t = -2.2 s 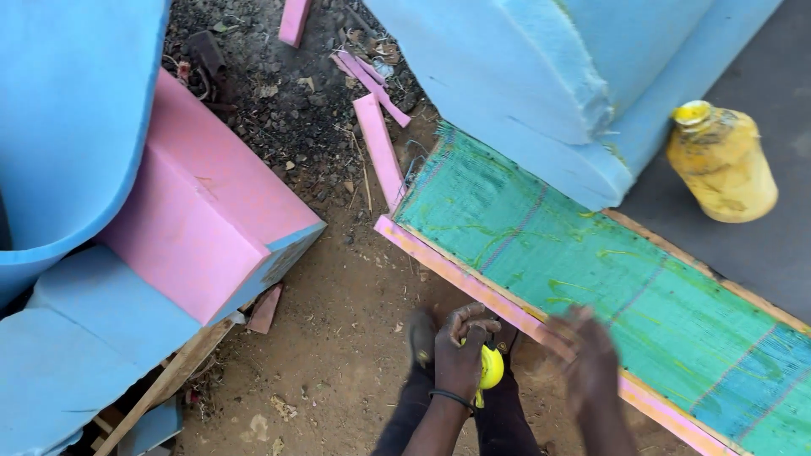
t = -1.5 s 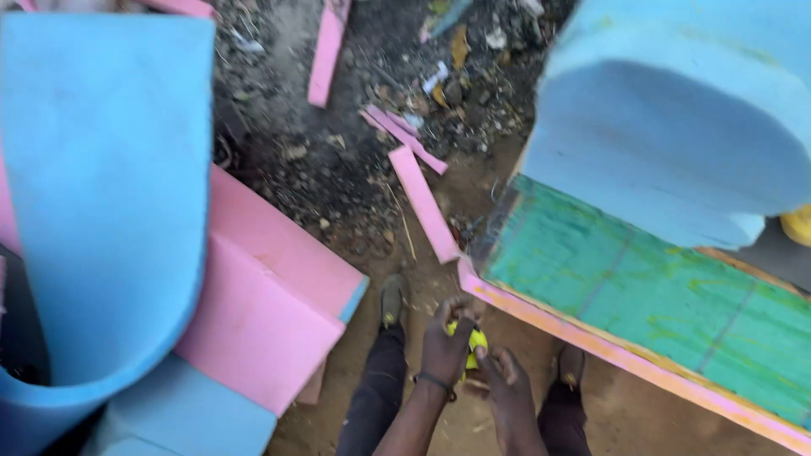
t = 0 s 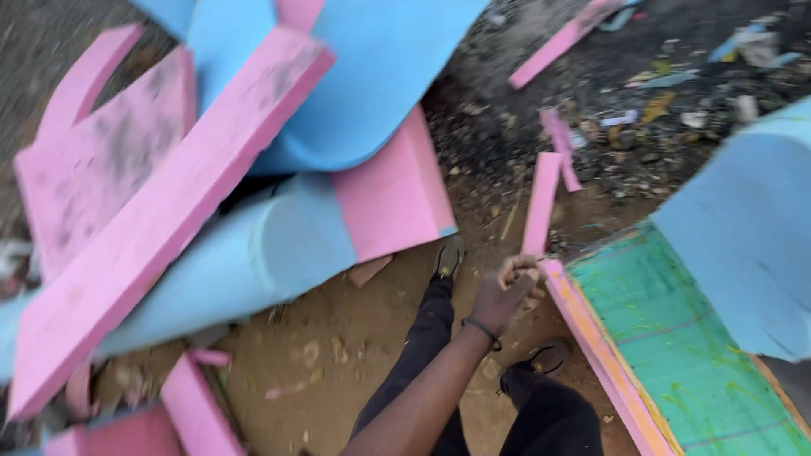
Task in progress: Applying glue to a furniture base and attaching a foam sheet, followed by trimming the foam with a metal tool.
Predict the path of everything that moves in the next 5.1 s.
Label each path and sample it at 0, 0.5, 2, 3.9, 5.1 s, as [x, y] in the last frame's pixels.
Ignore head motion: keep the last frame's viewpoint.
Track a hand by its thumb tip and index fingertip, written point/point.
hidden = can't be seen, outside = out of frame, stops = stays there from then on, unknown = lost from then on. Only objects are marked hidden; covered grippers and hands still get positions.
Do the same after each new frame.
long pink foam sheet: [171, 215] [171, 215] [171, 215] outside [631, 454]
metal hacksaw blade: hidden hidden [355, 226] outside outside
left hand: [536, 272]/[537, 264] [350, 263]/[355, 254] [190, 233]/[218, 241] outside [576, 450]/[573, 454]

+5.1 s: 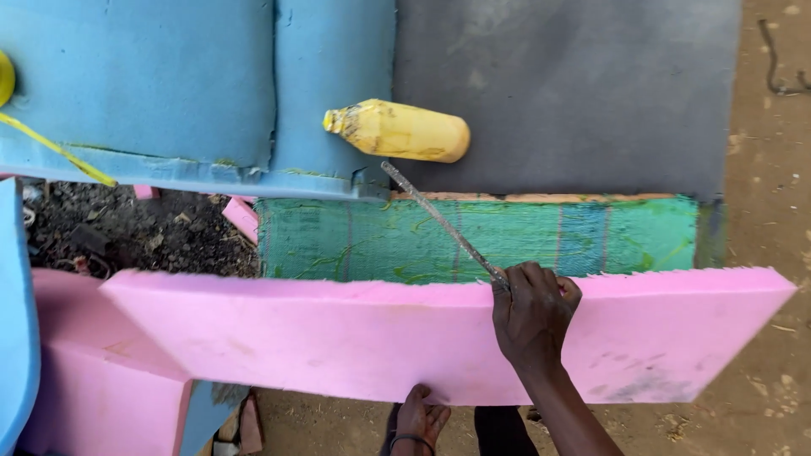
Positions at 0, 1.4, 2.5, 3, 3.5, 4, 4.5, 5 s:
long pink foam sheet: [450, 339] [432, 303] [421, 310] [418, 305] [414, 305] [413, 307] [434, 309] [457, 310]
metal hacksaw blade: [450, 228] [334, 223] [359, 236] [353, 234] [350, 234] [351, 236] [357, 241] [366, 240]
yellow glue bottle: [403, 132] [396, 122] [448, 206] [659, 199] [778, 194] [712, 215] [730, 201] [522, 185]
left hand: [424, 387]/[428, 392] [348, 249]/[366, 252] [373, 255]/[385, 279] [369, 253]/[382, 281] [369, 253]/[382, 280] [371, 253]/[382, 281] [374, 258]/[383, 281] [376, 254]/[388, 278]
right hand: [503, 277]/[504, 285] [417, 103]/[413, 120] [436, 218]/[463, 177] [613, 207]/[658, 200] [718, 196]/[793, 206] [667, 213]/[722, 216] [692, 199]/[738, 204] [488, 205]/[536, 182]

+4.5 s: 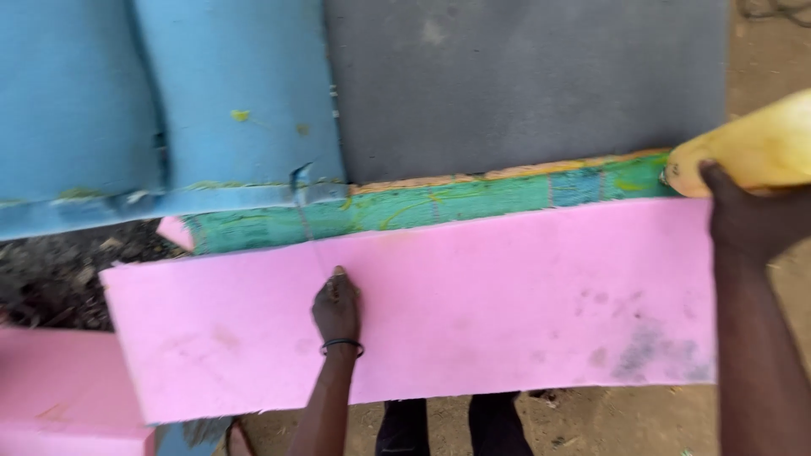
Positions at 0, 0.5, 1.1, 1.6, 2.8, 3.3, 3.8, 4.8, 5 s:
long pink foam sheet: [418, 310] [438, 311] [421, 312] [413, 313] [452, 309] [536, 264] [528, 251] [510, 254] [506, 248]
metal hacksaw blade: [316, 253] [329, 250] [327, 251] [334, 251] [731, 312] outside [752, 217] [650, 182] [657, 182]
yellow glue bottle: [754, 152] [507, 163] [401, 189] [339, 99] [325, 102] stops
left hand: [339, 270]/[355, 294] [341, 267]/[360, 291] [334, 269]/[357, 293] [335, 267]/[358, 290] [439, 262]/[415, 220] [482, 226]/[447, 190] [530, 205]/[530, 150] [647, 210]/[604, 144] [649, 208]/[604, 143]
right hand: [706, 155]/[761, 154] [467, 193]/[524, 157] [421, 176]/[421, 194] [358, 85]/[362, 117] [693, 333]/[705, 339] [779, 302]/[794, 306] [740, 273]/[759, 277] [668, 227]/[690, 232] [661, 236]/[702, 222]

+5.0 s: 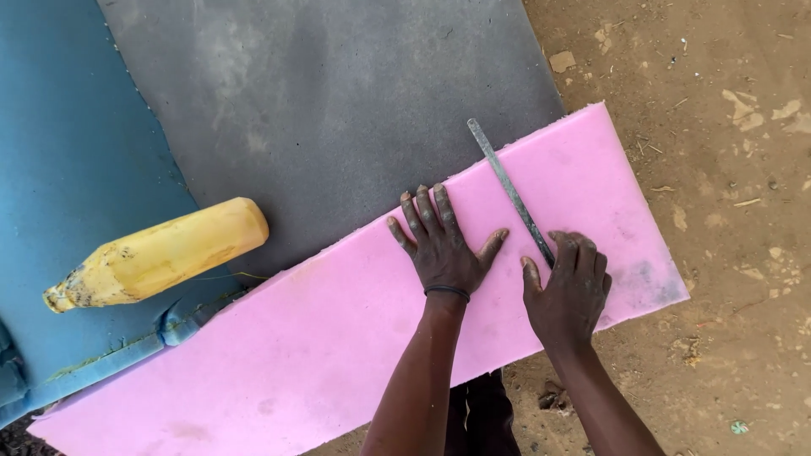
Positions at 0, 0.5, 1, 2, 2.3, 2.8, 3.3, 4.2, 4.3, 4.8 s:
long pink foam sheet: [367, 323] [353, 331] [352, 327] [352, 324] [349, 327] [355, 325] [352, 321] [359, 321] stops
left hand: [505, 235]/[437, 188] [506, 232]/[440, 184] [511, 231]/[453, 180] [507, 225]/[460, 182] [498, 210]/[457, 173] [503, 196]/[478, 168] [506, 195]/[477, 165] [506, 199]/[480, 172] [507, 199]/[479, 172] [503, 197]/[476, 166]
right hand: [523, 260]/[553, 237] [511, 234]/[548, 185] [499, 193]/[513, 140] [496, 194]/[515, 150] [492, 193]/[514, 150] [496, 185]/[514, 147] [495, 181]/[515, 146] [493, 176]/[514, 147] [492, 176]/[513, 146] [527, 157]/[538, 137]

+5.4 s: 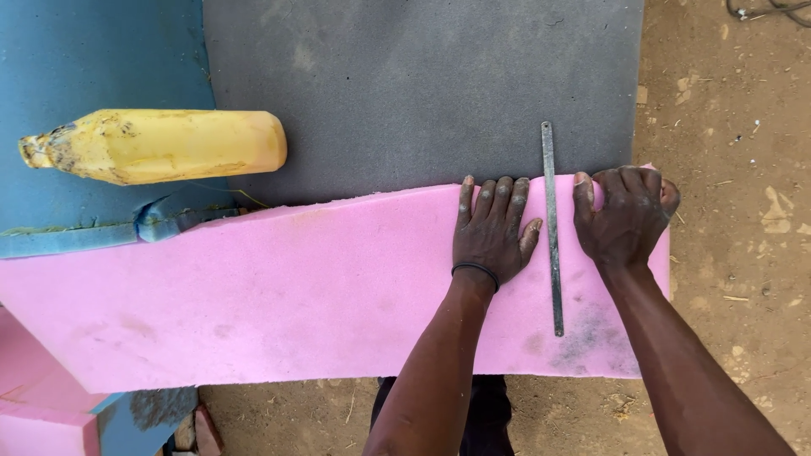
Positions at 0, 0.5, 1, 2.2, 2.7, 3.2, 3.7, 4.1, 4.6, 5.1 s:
long pink foam sheet: [340, 291] [328, 292] [327, 292] [338, 295] [324, 295] [354, 293] [338, 297] [331, 290] [325, 291] [320, 293]
left hand: [537, 221]/[521, 181] [535, 222]/[518, 183] [537, 221]/[519, 182] [537, 223]/[519, 185] [531, 226]/[516, 186] [533, 231]/[518, 187] [383, 237]/[347, 200] [390, 234]/[368, 197] [389, 233]/[375, 208] [386, 236]/[372, 203]
right hand: [581, 179]/[594, 192] [565, 188]/[613, 161] [620, 203]/[650, 221] [629, 177]/[653, 182] [622, 260]/[656, 262] [497, 317]/[519, 300] [451, 293]/[468, 263] [419, 241]/[399, 197] [424, 238]/[415, 203] [417, 219]/[415, 194]

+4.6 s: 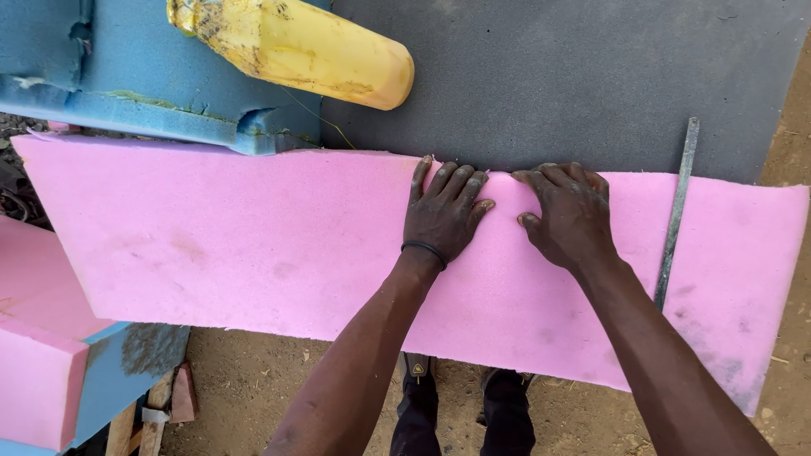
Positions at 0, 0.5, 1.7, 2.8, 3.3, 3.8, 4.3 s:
long pink foam sheet: [405, 253] [405, 253] [396, 252] [378, 261] [400, 261] [386, 253] [382, 251]
left hand: [496, 204]/[484, 176] [495, 205]/[482, 170] [493, 201]/[472, 150] [344, 246]/[274, 216] [302, 308]/[295, 338] [321, 314]/[343, 312] [344, 288]/[339, 323]
right hand: [526, 218]/[524, 181] [537, 193]/[544, 165] [473, 348]/[495, 305] [348, 214]/[367, 161] [310, 215]/[315, 147] [274, 213]/[302, 163] [288, 196]/[303, 151]

